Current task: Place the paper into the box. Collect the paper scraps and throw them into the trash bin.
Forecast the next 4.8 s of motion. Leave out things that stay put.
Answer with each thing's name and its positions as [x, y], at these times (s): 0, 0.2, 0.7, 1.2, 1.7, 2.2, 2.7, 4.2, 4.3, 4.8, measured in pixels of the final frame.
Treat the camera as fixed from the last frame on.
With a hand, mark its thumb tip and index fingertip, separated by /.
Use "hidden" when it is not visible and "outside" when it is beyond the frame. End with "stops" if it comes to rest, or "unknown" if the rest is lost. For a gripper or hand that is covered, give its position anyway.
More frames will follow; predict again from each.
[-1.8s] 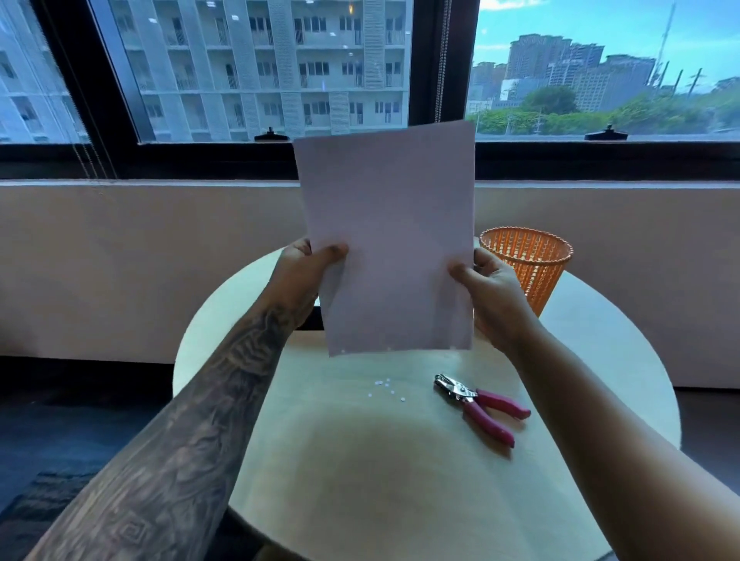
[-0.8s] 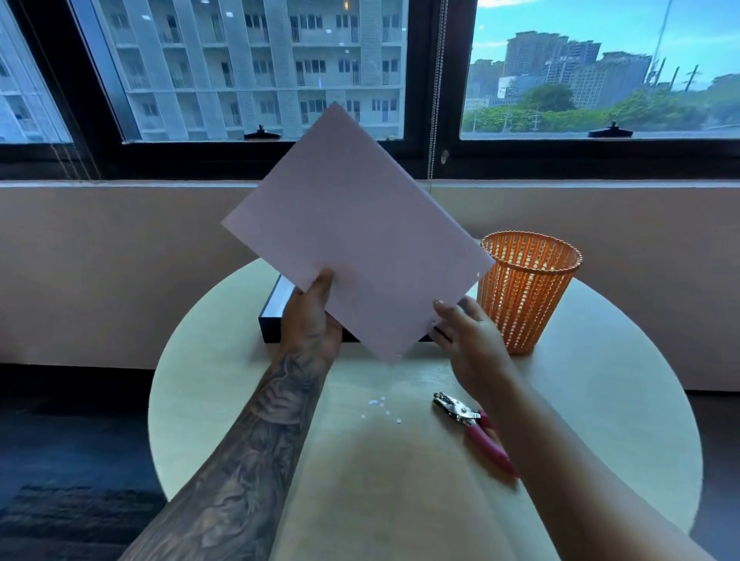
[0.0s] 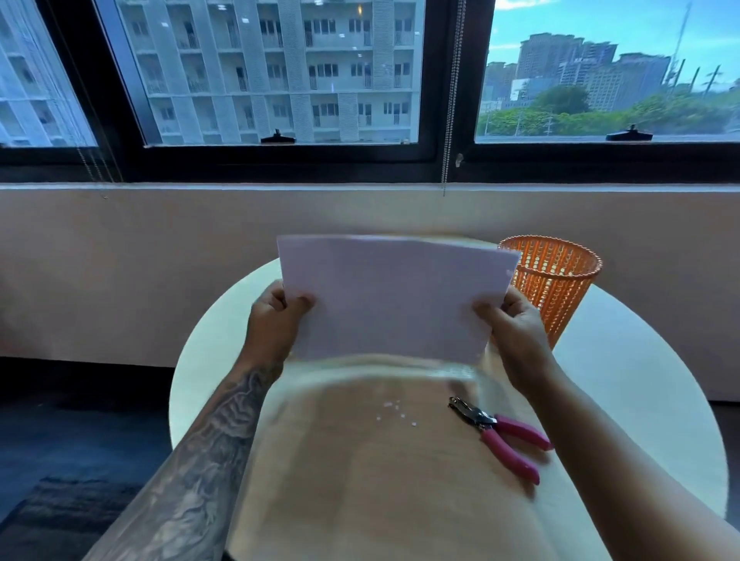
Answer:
white sheet of paper: [393, 297] [397, 313] [377, 258] [382, 298] [383, 303] [376, 304] stops
left hand: [307, 299]/[311, 291] [318, 324]/[323, 313] [298, 260]/[287, 240] [334, 296]/[330, 302] [329, 303]/[324, 313] [358, 350]/[367, 343] [367, 420]/[377, 415] [377, 419]/[381, 404] stops
right hand: [477, 302]/[474, 287] [470, 323]/[467, 307] [447, 267]/[460, 244] [437, 302]/[435, 307] [436, 308]/[442, 315] [401, 386]/[386, 382] [408, 422]/[403, 416] [408, 426]/[401, 423] [401, 429]/[392, 428] [404, 433]/[399, 431]

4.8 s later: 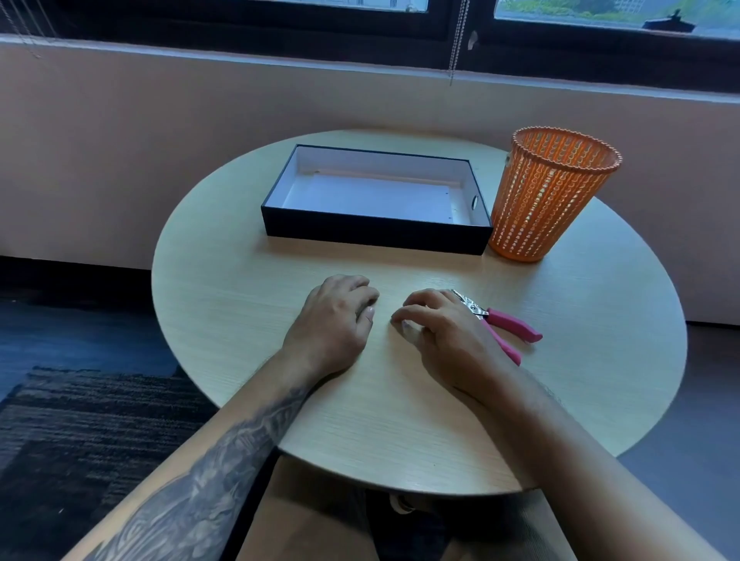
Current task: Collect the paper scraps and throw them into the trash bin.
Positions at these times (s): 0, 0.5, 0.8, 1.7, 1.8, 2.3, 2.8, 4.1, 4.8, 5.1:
left hand: [370, 306]/[375, 293] [370, 306]/[375, 294] [369, 306]/[374, 294] [420, 241]/[423, 230] [454, 202]/[456, 191] [539, 161]/[547, 151] [531, 162]/[549, 148] [532, 179]/[548, 137] [396, 278]/[399, 273] [395, 279]/[397, 273]
right hand: [399, 320]/[393, 318] [400, 313]/[408, 318] [408, 310]/[417, 324] [515, 188]/[514, 202] [550, 146]/[549, 164] [579, 127]/[574, 136] [585, 130]/[572, 138] [566, 150]/[560, 147] [415, 300]/[404, 297] [416, 315]/[391, 321]

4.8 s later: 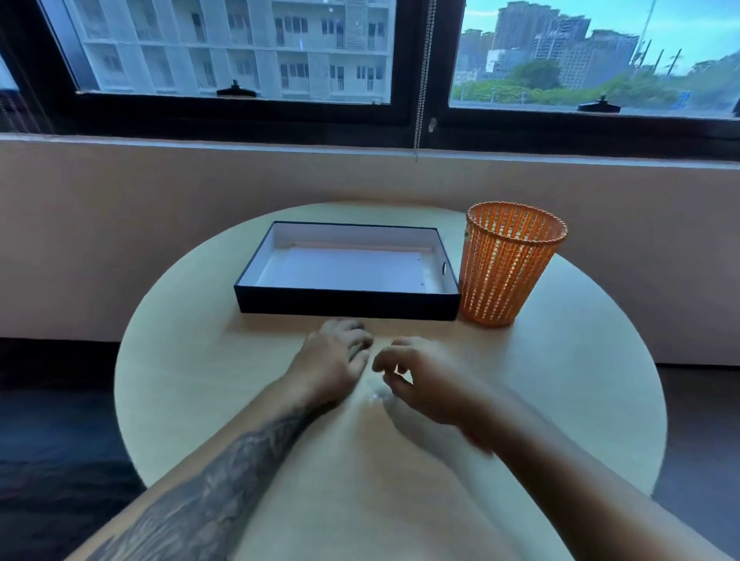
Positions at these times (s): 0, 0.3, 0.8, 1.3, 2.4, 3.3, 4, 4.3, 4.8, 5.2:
left hand: [367, 352]/[371, 345] [366, 352]/[369, 344] [363, 350]/[369, 340] [364, 350]/[370, 340] [364, 349]/[370, 339] [364, 351]/[370, 341] [428, 263]/[437, 253] [490, 234]/[494, 222] [489, 242]/[494, 225] [462, 258]/[472, 222]
right hand: [385, 375]/[375, 373] [386, 392]/[362, 399] [392, 390]/[373, 393] [398, 392]/[376, 399] [383, 399]/[378, 393] [377, 396]/[389, 403] [484, 250]/[486, 259] [520, 207]/[519, 212] [520, 226]/[514, 223] [510, 225]/[507, 218]

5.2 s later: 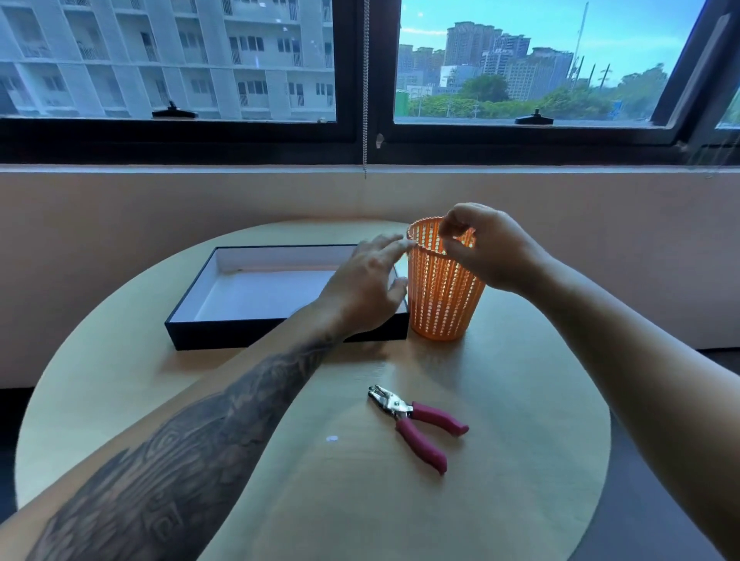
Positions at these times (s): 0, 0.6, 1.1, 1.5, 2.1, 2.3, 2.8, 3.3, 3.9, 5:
left hand: [402, 278]/[410, 241] [324, 382]/[330, 374] [322, 379]/[329, 371] [320, 378]/[328, 371] [320, 379]/[328, 373] [321, 379]/[328, 371] [345, 331]/[352, 324] [423, 253]/[433, 241] [417, 259]/[433, 241] [355, 308]/[364, 286]
right hand: [446, 242]/[442, 235] [342, 424]/[326, 429] [343, 427]/[331, 432] [327, 436]/[339, 434] [335, 430]/[347, 439] [346, 410]/[352, 421] [402, 305]/[406, 318] [446, 218]/[447, 223] [452, 232]/[449, 237] [403, 280]/[396, 269]

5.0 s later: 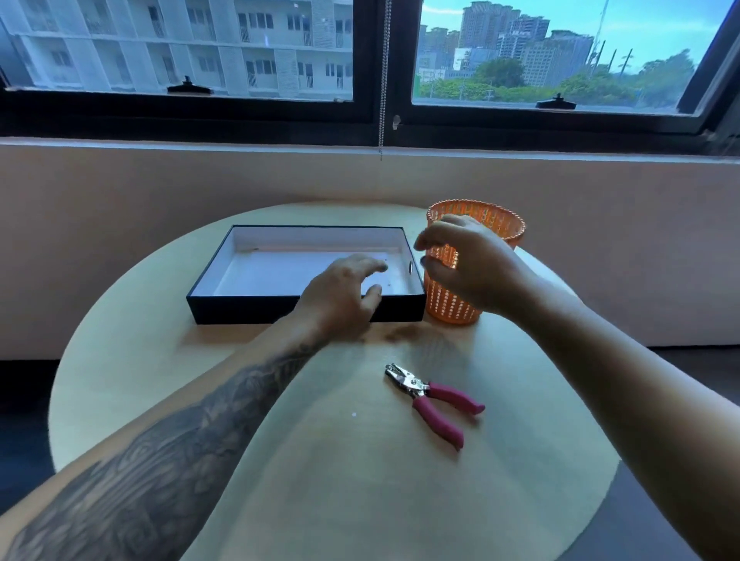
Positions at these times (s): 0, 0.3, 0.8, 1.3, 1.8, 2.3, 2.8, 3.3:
left hand: [375, 287]/[383, 267] [347, 353]/[354, 346] [347, 365]/[353, 359] [347, 364]/[353, 357] [347, 363]/[354, 356] [433, 236]/[442, 217] [441, 241]/[454, 223] [442, 251]/[454, 215]
right hand: [425, 261]/[418, 249] [365, 389]/[356, 385] [368, 415]/[355, 432] [385, 393]/[363, 388] [390, 359]/[392, 360] [469, 215]/[468, 219] [478, 224]/[477, 220] [474, 223]/[468, 214]

